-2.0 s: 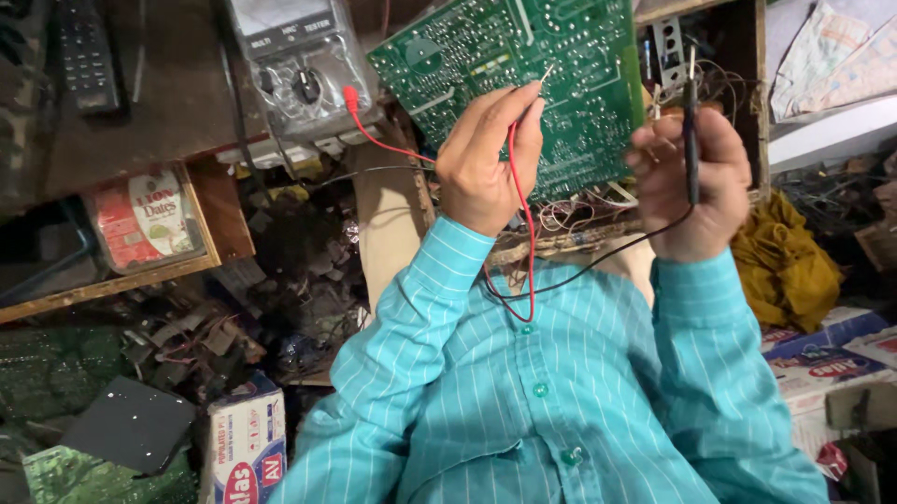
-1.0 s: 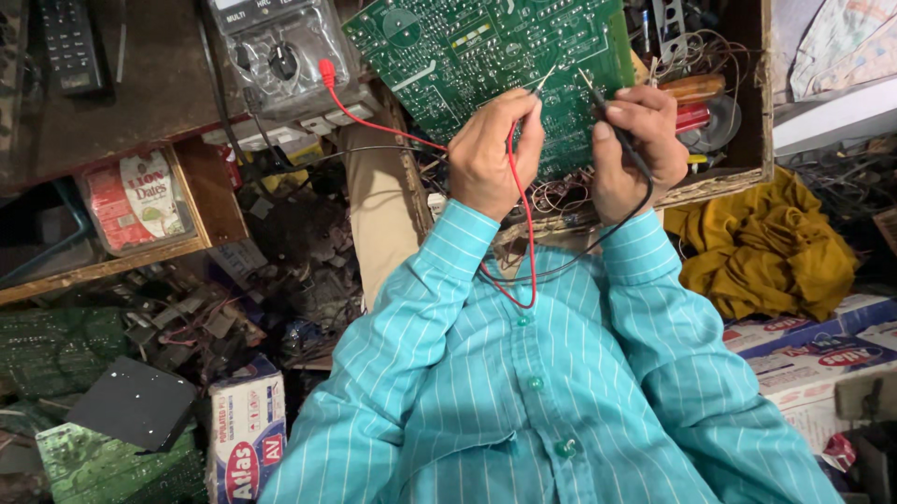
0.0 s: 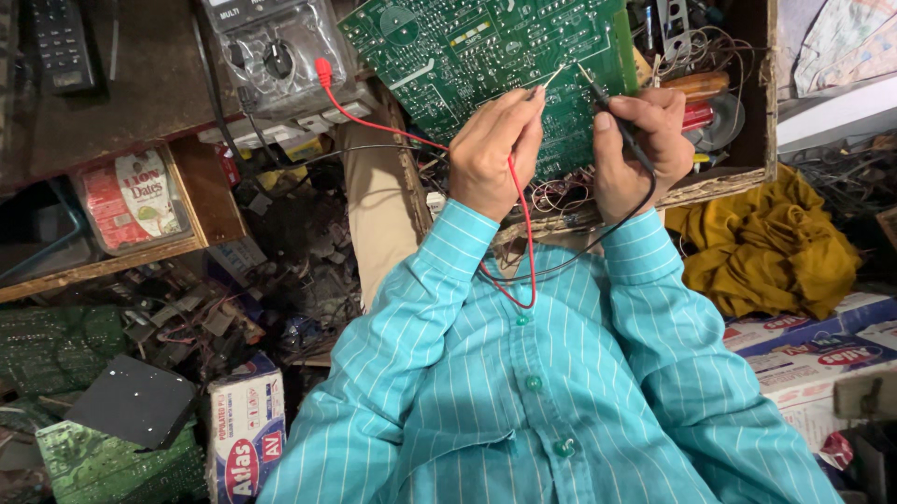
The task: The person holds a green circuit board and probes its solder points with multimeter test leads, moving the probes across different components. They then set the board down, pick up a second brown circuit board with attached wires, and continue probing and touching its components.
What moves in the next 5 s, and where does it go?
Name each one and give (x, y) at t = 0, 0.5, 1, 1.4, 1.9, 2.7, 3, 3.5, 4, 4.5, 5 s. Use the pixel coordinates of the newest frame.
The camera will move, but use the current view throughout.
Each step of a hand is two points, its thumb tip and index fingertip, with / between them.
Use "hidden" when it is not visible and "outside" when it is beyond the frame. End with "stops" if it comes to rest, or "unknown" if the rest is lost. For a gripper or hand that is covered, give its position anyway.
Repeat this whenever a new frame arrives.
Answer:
test probe with red lead: (533, 95) (525, 73) (505, 52) (480, 49) (474, 51) (472, 40) (473, 48) (467, 55) (451, 66) (461, 72) (459, 72)
test probe with black lead: (614, 111) (602, 86) (573, 63) (547, 59) (536, 60) (535, 44) (533, 51) (526, 58) (519, 84) (531, 99) (526, 101)
left hand: (536, 109)/(539, 89) (531, 85)/(532, 68) (514, 61)/(513, 42) (491, 61)/(489, 47) (482, 64)/(480, 53) (480, 54)/(479, 44) (481, 60)/(478, 50) (476, 67)/(474, 55) (461, 75)/(452, 53) (470, 86)/(464, 64) (467, 78)/(460, 56)
right hand: (596, 94)/(613, 79) (583, 69)/(598, 52) (556, 43)/(567, 30) (532, 44)/(540, 31) (522, 45)/(530, 32) (520, 35)/(528, 19) (519, 42)/(527, 26) (514, 47)/(520, 33) (508, 75)/(515, 63) (522, 91)/(528, 80) (515, 92)/(521, 84)

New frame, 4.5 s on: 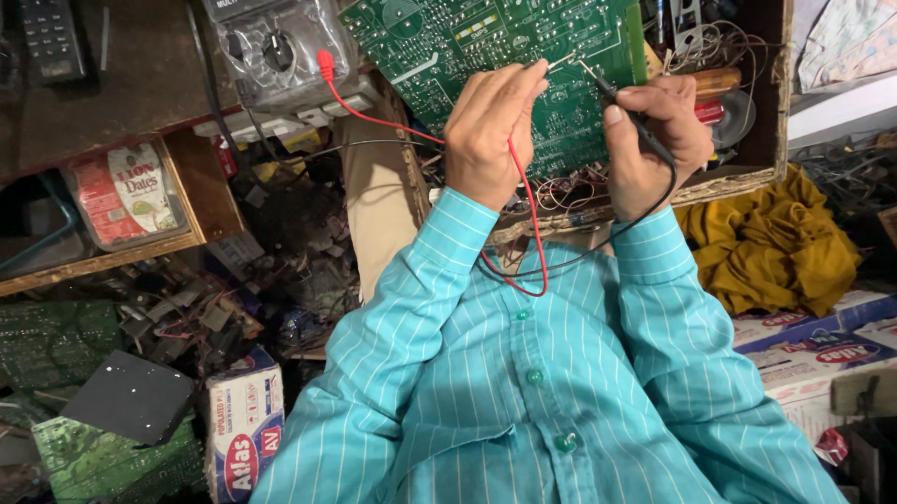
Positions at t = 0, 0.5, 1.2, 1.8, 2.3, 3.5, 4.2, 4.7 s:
test probe with red lead: (533, 70) (531, 69) (527, 58) (515, 42) (511, 42) (508, 31) (494, 19) (504, 25)
test probe with black lead: (619, 105) (613, 107) (603, 96) (602, 73) (591, 72) (609, 58) stops
left hand: (540, 86)/(540, 59) (538, 77)/(538, 50) (537, 61)/(533, 34) (526, 44)/(521, 16) (522, 41)/(517, 14) (512, 50)/(512, 18) (502, 31)/(494, 1) (509, 37)/(506, 7)
right hand: (607, 94)/(619, 81) (599, 96)/(610, 86) (589, 87)/(597, 78) (589, 63)/(598, 50) (578, 59)/(588, 46) (595, 44)/(608, 34) (613, 30)/(628, 21) (605, 28)/(618, 19)

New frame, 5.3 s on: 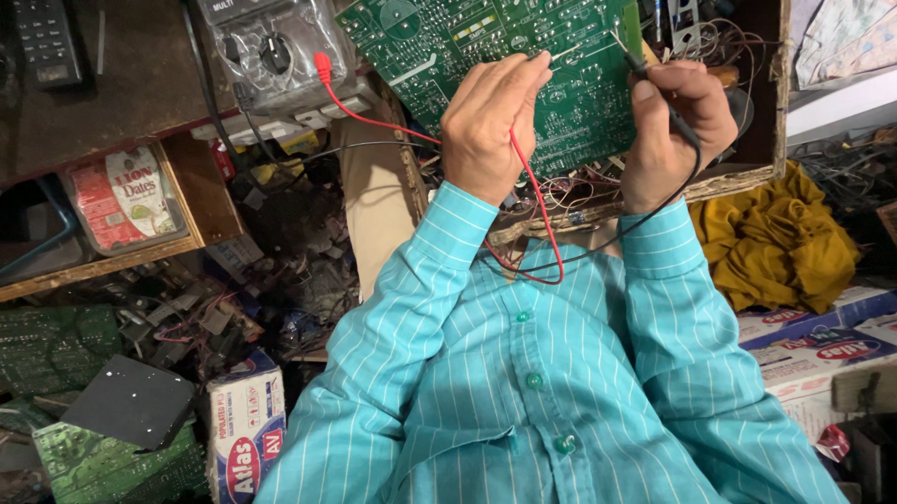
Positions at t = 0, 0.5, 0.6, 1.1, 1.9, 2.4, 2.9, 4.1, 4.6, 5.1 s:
green circuit board: (505, 35) (505, 35) (505, 35) (505, 35) (505, 35) outside outside outside outside outside
test probe with red lead: (538, 62) (540, 60) (541, 63) (541, 65) outside outside outside outside outside outside
test probe with black lead: (652, 85) (648, 82) (647, 84) (644, 87) (710, 10) (754, 5) outside outside outside outside
left hand: (538, 80)/(541, 53) (538, 80)/(543, 52) (538, 81)/(543, 54) (539, 84)/(545, 57) outside outside outside outside outside outside
right hand: (643, 67)/(654, 63) (639, 69)/(651, 65) (637, 70)/(649, 65) (631, 69)/(644, 67) outside outside outside outside outside outside

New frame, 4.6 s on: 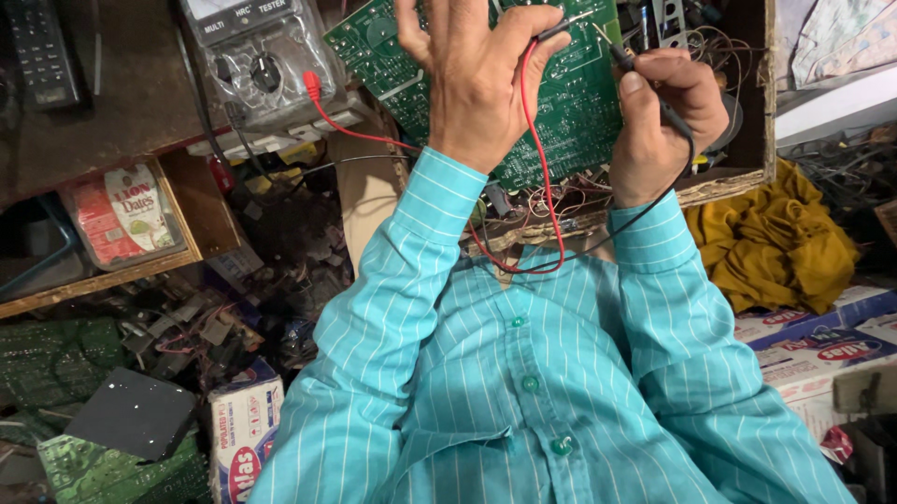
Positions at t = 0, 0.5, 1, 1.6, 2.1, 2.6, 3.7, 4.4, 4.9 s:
green circuit board: (495, 46) (498, 42) (504, 25) (504, 23) (505, 19) (505, 19) (400, 50) (175, 138) (124, 183)
test probe with red lead: (554, 29) (560, 23) (565, 6) (567, 5) (567, 0) (564, 1) (415, 71) (148, 250) (63, 288)
test probe with black lead: (636, 76) (637, 74) (644, 56) (644, 55) (642, 51) (638, 47) (605, 105) (396, 243) (347, 279)
left hand: (571, 36)/(550, 13) (576, 27)/(556, 7) (581, 15)/outside (583, 11)/outside (584, 9)/outside (583, 5)/outside (429, 75)/(396, 55) (159, 254)/(155, 245) (76, 291)/(71, 289)
right hand: (631, 74)/(644, 67) (629, 73)/(641, 66) (639, 58)/(652, 50) (640, 57)/(651, 49) (635, 53)/(648, 44) (633, 50)/(642, 43) (600, 113)/(614, 100) (382, 237)/(389, 212) (328, 268)/(332, 247)

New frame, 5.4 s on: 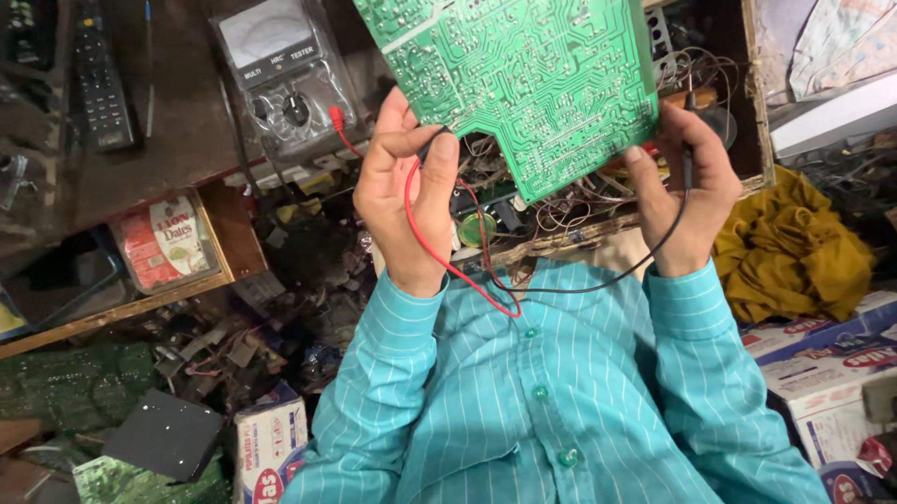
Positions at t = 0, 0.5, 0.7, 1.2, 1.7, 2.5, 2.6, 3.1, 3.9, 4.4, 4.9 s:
green circuit board: (519, 45) (504, 120) (494, 135) (468, 164) (456, 186) (459, 167) (458, 169) (458, 173) (452, 168) (445, 164) (445, 162)
test probe with red lead: (433, 143) (449, 183) (448, 190) (437, 211) (432, 225) (420, 240) (420, 239) (421, 249) (414, 249) (400, 243) (399, 245)
test probe with black lead: (687, 151) (638, 185) (625, 192) (573, 218) (553, 236) (595, 223) (570, 243) (467, 217) (465, 208) (451, 208) (458, 219)
left hand: (451, 139)/(443, 146) (464, 185)/(449, 183) (461, 190)/(447, 188) (448, 211)/(435, 206) (442, 226)/(431, 221) (432, 240)/(421, 232) (431, 241)/(418, 234) (433, 248)/(419, 238) (426, 251)/(413, 242) (410, 245)/(401, 238) (411, 247)/(401, 238)
right hand: (634, 150)/(668, 105) (598, 194)/(624, 162) (587, 205)/(609, 181) (526, 241)/(560, 211) (513, 252)/(541, 227) (563, 231)/(582, 205) (547, 244)/(553, 214) (464, 219)/(468, 214) (463, 213)/(466, 207) (448, 212)/(451, 207) (457, 217)/(459, 219)

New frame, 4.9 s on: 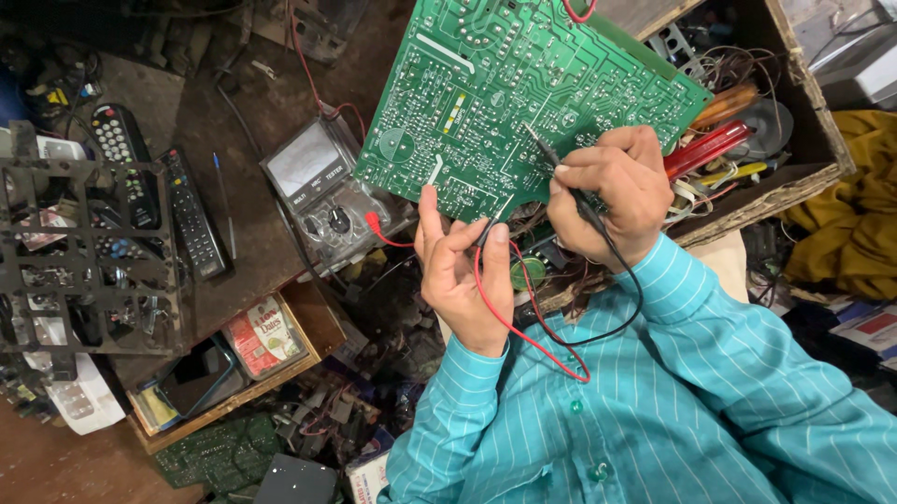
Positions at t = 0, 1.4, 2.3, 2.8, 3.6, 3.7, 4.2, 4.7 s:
test probe with black lead: (563, 175) (572, 161) (570, 159) (577, 160) (595, 160) (606, 162) (596, 160) (595, 166)
right hand: (560, 174)/(566, 175) (568, 162)/(572, 160) (566, 162)/(571, 159) (571, 159)/(577, 156) (592, 167)/(604, 159) (600, 165)/(613, 159) (592, 166)/(601, 159) (589, 167)/(600, 163)

